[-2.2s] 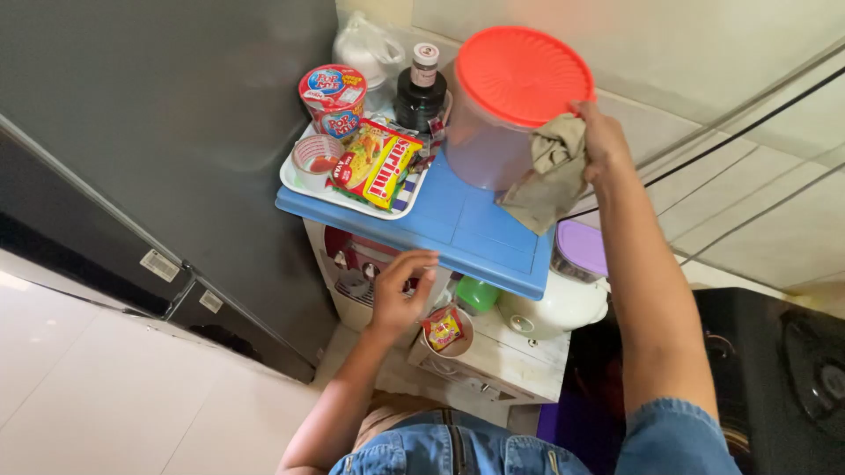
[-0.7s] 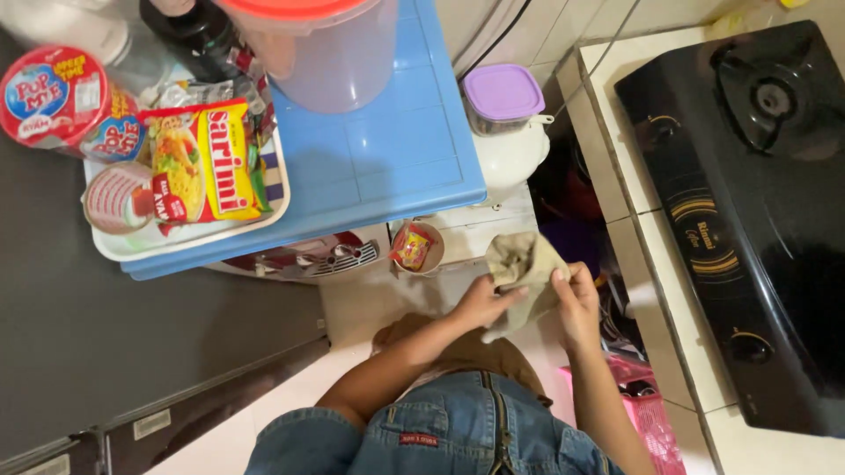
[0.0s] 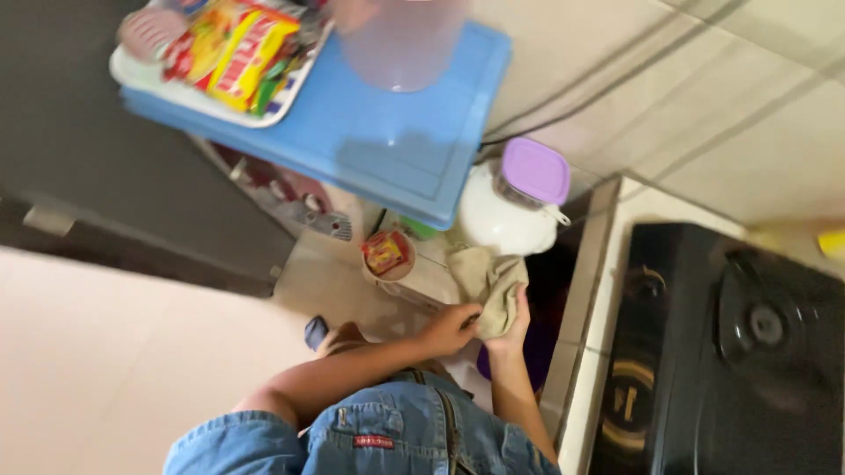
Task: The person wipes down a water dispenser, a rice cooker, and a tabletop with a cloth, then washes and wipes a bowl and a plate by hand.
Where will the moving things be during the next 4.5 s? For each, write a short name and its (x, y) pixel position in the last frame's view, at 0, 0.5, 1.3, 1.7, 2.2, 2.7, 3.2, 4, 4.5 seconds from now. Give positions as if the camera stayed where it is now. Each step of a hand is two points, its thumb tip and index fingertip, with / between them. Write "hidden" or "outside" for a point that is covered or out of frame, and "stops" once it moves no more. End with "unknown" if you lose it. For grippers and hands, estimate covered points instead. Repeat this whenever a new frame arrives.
beige cloth: (491, 288) (403, 299) (308, 189) (245, 170) (276, 178) (191, 163) (245, 206) (282, 188) (343, 222)
translucent plastic cup: (306, 218) (306, 218) (293, 202) (294, 194) (289, 214) (282, 233) (276, 238) stops
left hand: (477, 326)/(480, 314) (302, 252)/(287, 231) (291, 209)/(284, 190) (287, 205)/(248, 180) (271, 243)/(234, 211) (265, 261)/(237, 229) (255, 269)/(230, 234) (253, 271)/(232, 234) (258, 269)/(239, 232)
right hand: (524, 285)/(504, 273) (415, 291)/(407, 280) (307, 205)/(294, 186) (266, 199)/(251, 183) (285, 194)/(264, 179) (190, 175)/(182, 164) (260, 225)/(247, 212) (287, 199)/(273, 186) (341, 227)/(340, 222)

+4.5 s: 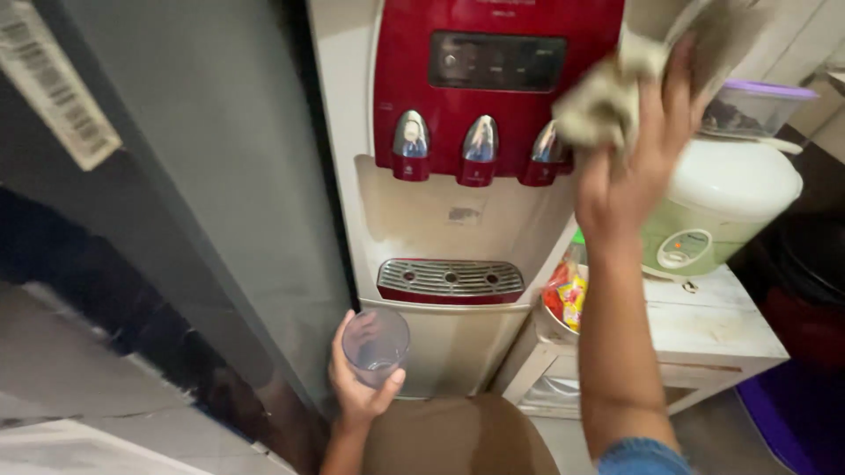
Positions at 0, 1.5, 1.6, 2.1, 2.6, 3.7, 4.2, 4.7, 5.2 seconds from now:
beige cloth: (634, 92) (391, 264) (401, 261) (405, 251) (396, 300) (359, 303) (403, 305) (485, 306) (485, 323)
translucent plastic cup: (375, 346) (385, 370) (382, 367) (389, 368) (390, 369) (389, 408) (382, 390) (422, 248) (422, 245)
left hand: (399, 368)/(349, 315) (409, 390)/(356, 336) (406, 385)/(352, 334) (408, 390)/(355, 336) (408, 389)/(359, 335) (415, 432)/(350, 381) (418, 418)/(353, 360) (461, 271)/(396, 222) (455, 282)/(385, 240)
right hand: (609, 131)/(643, 79) (417, 283)/(387, 271) (438, 275)/(406, 254) (424, 267)/(392, 252) (415, 321)/(393, 300) (372, 307)/(349, 286) (413, 321)/(400, 300) (504, 334)/(486, 305) (476, 342)/(470, 326)

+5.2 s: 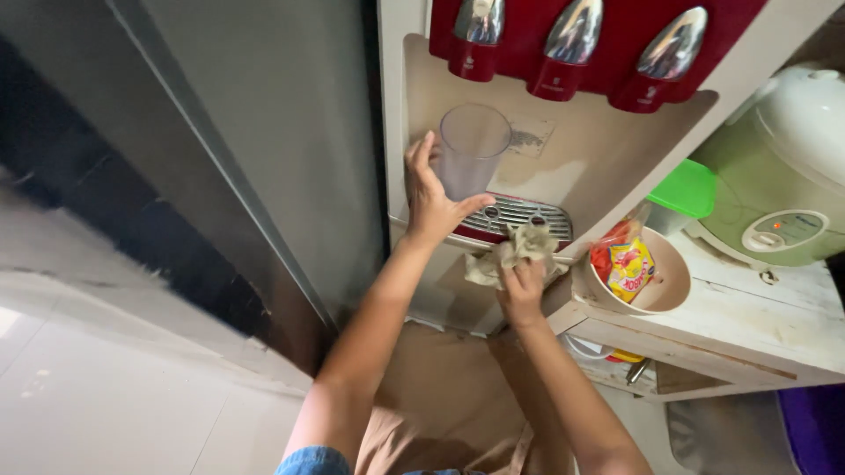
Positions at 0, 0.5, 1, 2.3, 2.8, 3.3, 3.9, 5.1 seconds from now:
beige cloth: (518, 253) (482, 262) (454, 259) (499, 285) (495, 303) (423, 264) (411, 274) (472, 312)
translucent plastic cup: (470, 152) (462, 158) (453, 157) (470, 179) stops
left hand: (495, 200)/(426, 134) (483, 208)/(421, 140) (474, 212)/(403, 146) (451, 315)/(435, 283) (506, 335)/(475, 292) (446, 274)/(412, 266) (431, 275)/(409, 273) (455, 301)/(461, 283)
right hand: (502, 270)/(500, 253) (486, 283)/(486, 277) (449, 280)/(444, 264) (496, 306)/(492, 297) (500, 328)/(507, 300) (512, 372)/(506, 324) (520, 372)/(504, 339) (463, 352)/(476, 295)

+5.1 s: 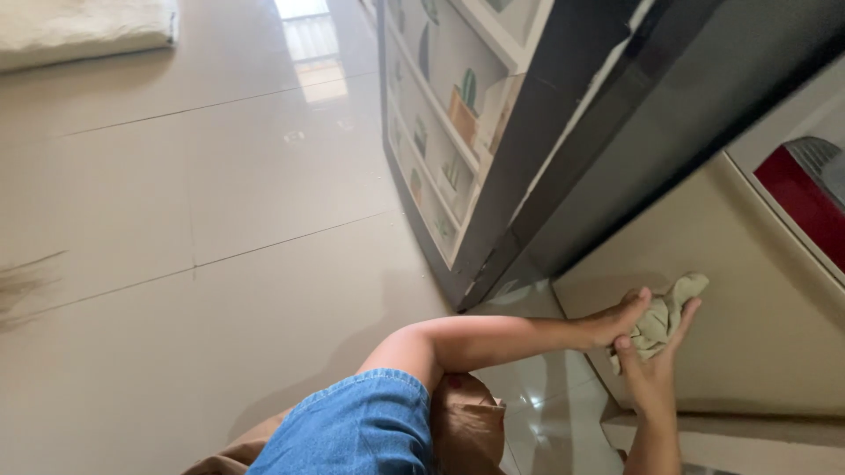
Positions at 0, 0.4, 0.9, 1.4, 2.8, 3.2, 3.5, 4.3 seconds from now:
beige cloth: (660, 321) (669, 330) (635, 297) (705, 233) (738, 357) (612, 334) (638, 334) (594, 287)
left hand: (649, 295)/(658, 298) (630, 272)/(644, 297) (590, 247)/(609, 247) (584, 252)/(597, 234) (578, 252)/(593, 245) (573, 257)/(588, 249) (568, 254)/(580, 245) (567, 259)/(578, 246)
right hand: (622, 335)/(696, 302) (656, 336)/(684, 313) (623, 306)/(629, 286) (683, 245)/(687, 227) (704, 346)/(750, 370) (604, 338)/(606, 325) (638, 339)/(636, 331) (592, 302)/(599, 298)

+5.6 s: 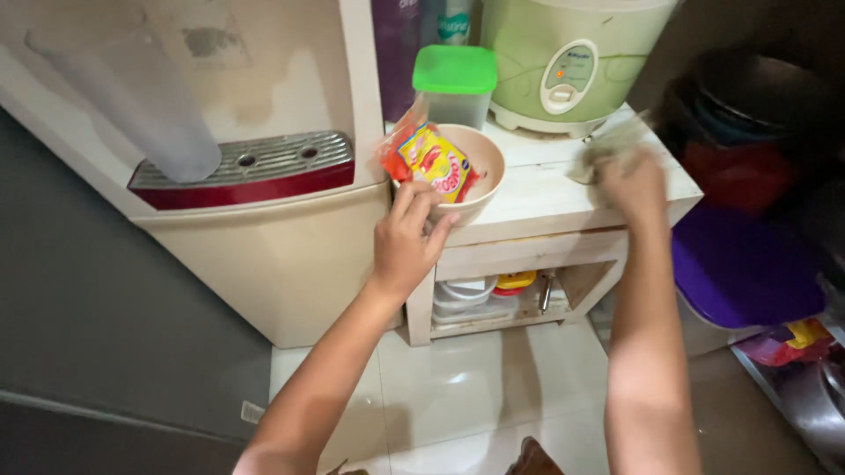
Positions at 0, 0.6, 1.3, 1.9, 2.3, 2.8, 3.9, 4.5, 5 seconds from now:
beige cloth: (605, 156) (550, 169) (553, 169) (534, 172) (440, 208) (572, 176) (626, 158) (633, 151) (546, 214)
beige bowl with snack packet: (449, 172) (465, 230) (405, 293) (379, 298) (395, 291) (465, 256) (550, 165) stops
square container with green lid: (454, 87) (454, 87) (454, 87) (454, 87) (454, 87) (454, 87) (441, 99) (427, 98) (382, 285)
left hand: (456, 216)/(440, 199) (456, 289)/(440, 273) (396, 357)/(381, 344) (375, 362)/(356, 350) (390, 357)/(373, 342) (449, 319)/(433, 299) (473, 130)/(411, 89) (462, 130)/(393, 92) (390, 345)/(313, 272)
right hand: (614, 160)/(630, 137) (558, 182)/(551, 159) (555, 176)/(552, 159) (535, 186)/(527, 172) (448, 225)/(435, 201) (573, 189)/(579, 174) (618, 174)/(632, 150) (627, 167)/(640, 141) (546, 220)/(548, 199)

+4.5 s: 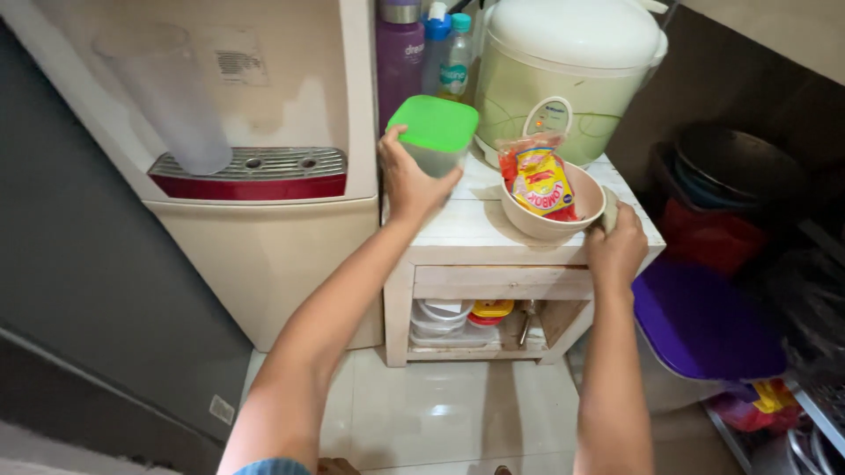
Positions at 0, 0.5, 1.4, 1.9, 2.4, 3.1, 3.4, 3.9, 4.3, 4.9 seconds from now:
beige cloth: (609, 211) (517, 241) (409, 170) (384, 218) (397, 262) (539, 245) (600, 238) (596, 227) (626, 186) (388, 130)
square container with green lid: (433, 136) (324, 275) (270, 258) (279, 263) (285, 263) (400, 191) (428, 166) (420, 138) (401, 120) (399, 142)
left hand: (459, 166)/(404, 124) (359, 338)/(304, 257) (312, 333)/(254, 270) (314, 333)/(256, 270) (311, 335)/(258, 272) (408, 277)/(335, 212) (441, 243)/(374, 191) (454, 198)/(397, 165) (444, 179)/(367, 147) (441, 195)/(375, 173)
right hand: (603, 225)/(615, 203) (516, 247)/(520, 228) (402, 178)/(407, 156) (383, 231)/(375, 205) (412, 274)/(389, 248) (447, 285)/(431, 265) (592, 249)/(598, 237) (572, 235)/(599, 225) (608, 189)/(620, 179) (375, 134)/(372, 121)

